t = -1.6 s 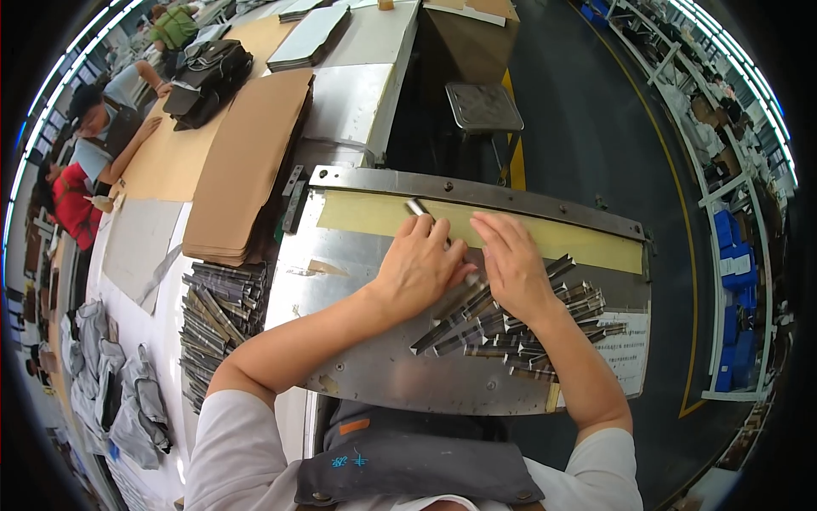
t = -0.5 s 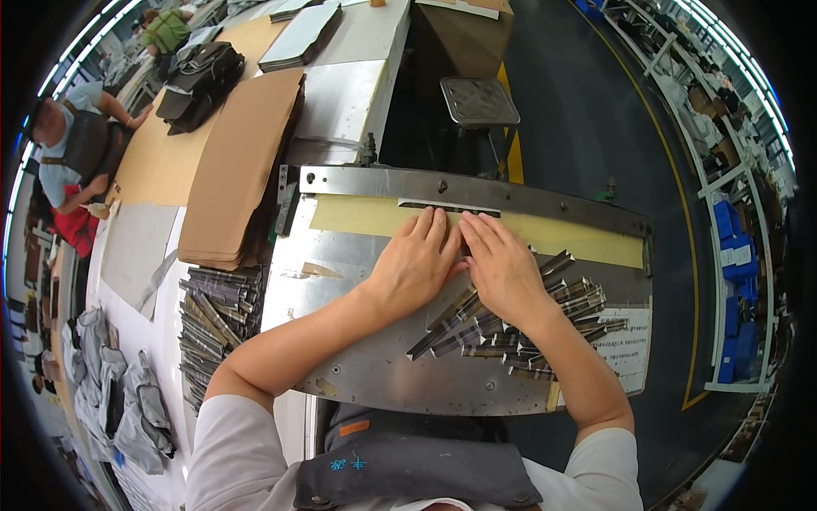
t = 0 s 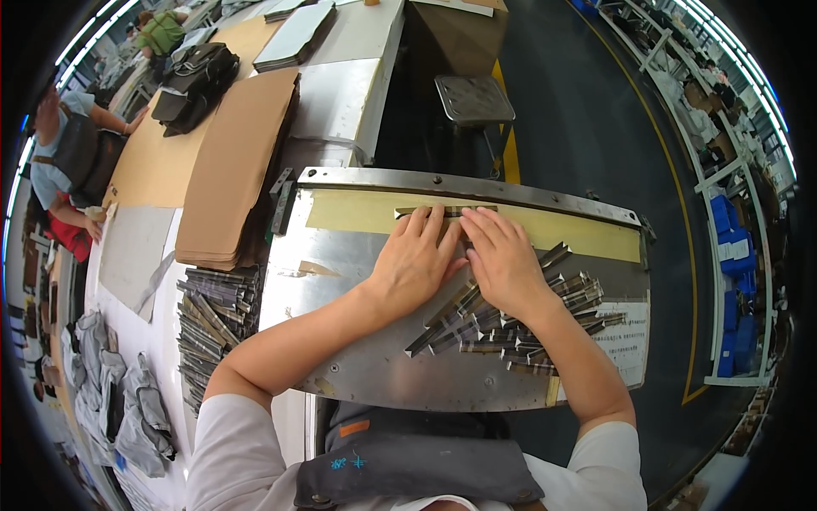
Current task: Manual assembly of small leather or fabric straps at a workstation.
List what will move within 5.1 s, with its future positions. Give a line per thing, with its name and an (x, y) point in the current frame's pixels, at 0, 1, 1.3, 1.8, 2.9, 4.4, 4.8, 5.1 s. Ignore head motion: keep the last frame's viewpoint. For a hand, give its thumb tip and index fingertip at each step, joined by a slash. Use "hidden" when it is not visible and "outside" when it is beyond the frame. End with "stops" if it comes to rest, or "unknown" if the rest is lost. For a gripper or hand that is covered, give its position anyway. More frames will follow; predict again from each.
small bunch of plaid straps: (521, 319) (527, 303) (535, 302) (535, 290) (617, 252) (476, 363) (599, 310) (552, 291)
loose plaid strap: hidden hidden hidden hidden (493, 312) hidden (425, 334) (437, 317)
left hand: (460, 258)/(454, 222) (494, 352)/(502, 258) (509, 335)/(528, 257) (493, 284)/(504, 263) (432, 336)/(441, 322) (433, 366)/(435, 353) (426, 350)/(430, 331) (425, 330)/(431, 311)
right hand: (473, 253)/(466, 219) (577, 355)/(574, 325) (554, 347)/(553, 330) (584, 320)/(602, 290) (561, 273)/(561, 263) (498, 373)/(500, 354) (550, 313)/(555, 307) (516, 301)/(521, 294)

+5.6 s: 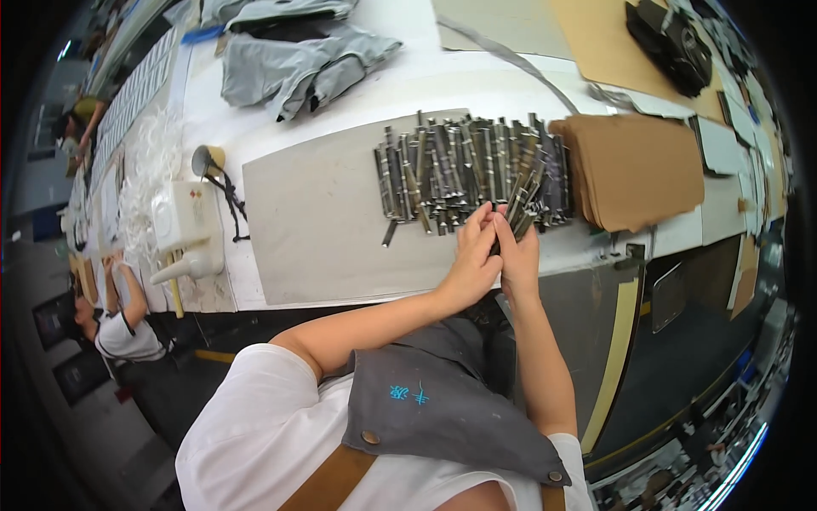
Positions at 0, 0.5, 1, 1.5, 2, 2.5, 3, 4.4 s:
small bunch of plaid straps: (518, 215) (427, 183) hidden hidden hidden hidden hidden hidden
large pile of plaid straps: (470, 172) (470, 172) (463, 178) (461, 180) (466, 177) (474, 176) (478, 183) (396, 228)
left hand: (490, 257)/(502, 213) (388, 210)/(373, 187) (398, 198)/(381, 176) (392, 190)/(378, 170) (406, 183)/(384, 170) (442, 177)/(420, 163) (453, 174)/(444, 170) (355, 238)/(368, 231)
right hand: (496, 216)/(497, 210) (417, 191)/(442, 159) (545, 182)/(576, 184) (539, 175)/(575, 186) (536, 178)/(571, 179) (512, 182)/(545, 175) (495, 185)/(504, 173) (392, 251)/(451, 185)

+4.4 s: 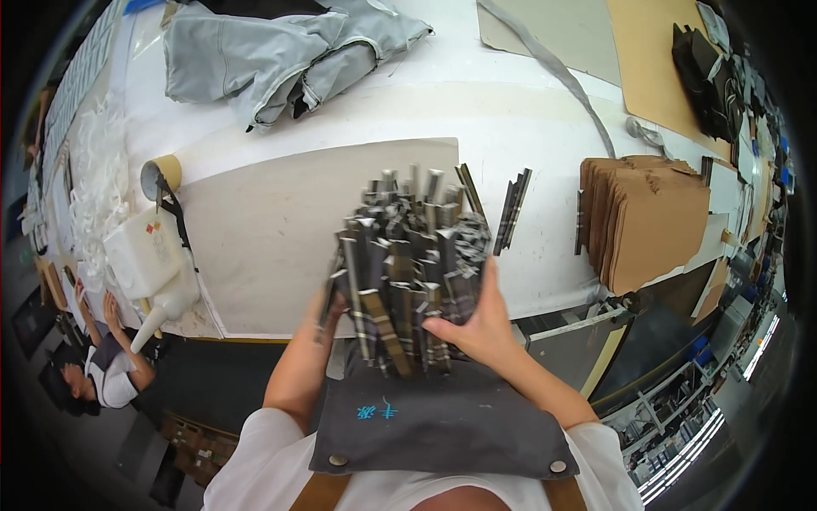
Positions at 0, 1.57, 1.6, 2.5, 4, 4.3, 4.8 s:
large pile of plaid straps: (408, 271) (360, 233) (360, 233) (360, 233) (361, 237) (363, 224) (363, 224)
few dark plaid straps: (513, 211) (465, 179) (460, 182) hidden hidden hidden hidden
loose plaid strap: (580, 222) (580, 222) (580, 222) (561, 214) hidden hidden hidden
left hand: (352, 263)/(364, 248) (256, 227)/(237, 210) (258, 227)/(238, 209) (436, 217)/(441, 212) (282, 220)/(286, 189) (222, 247)/(205, 236) (214, 251)/(202, 252)
right hand: (419, 326)/(481, 240) (459, 203)/(478, 172) (455, 204)/(469, 172) (558, 221)/(568, 208) (433, 220)/(440, 207) (475, 206)/(476, 199) (472, 217)/(466, 210)

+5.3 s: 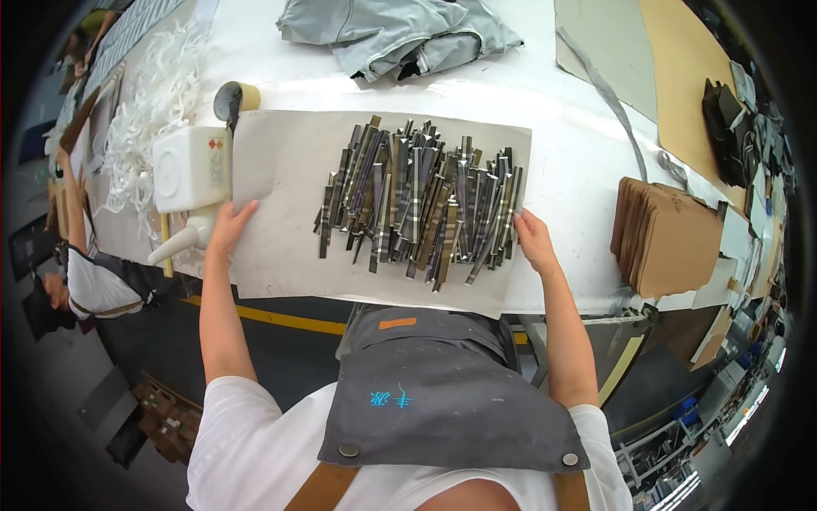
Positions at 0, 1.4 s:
large pile of plaid straps: (421, 201) (442, 241)
right hand: (511, 216)/(503, 221) (523, 301)/(521, 294)

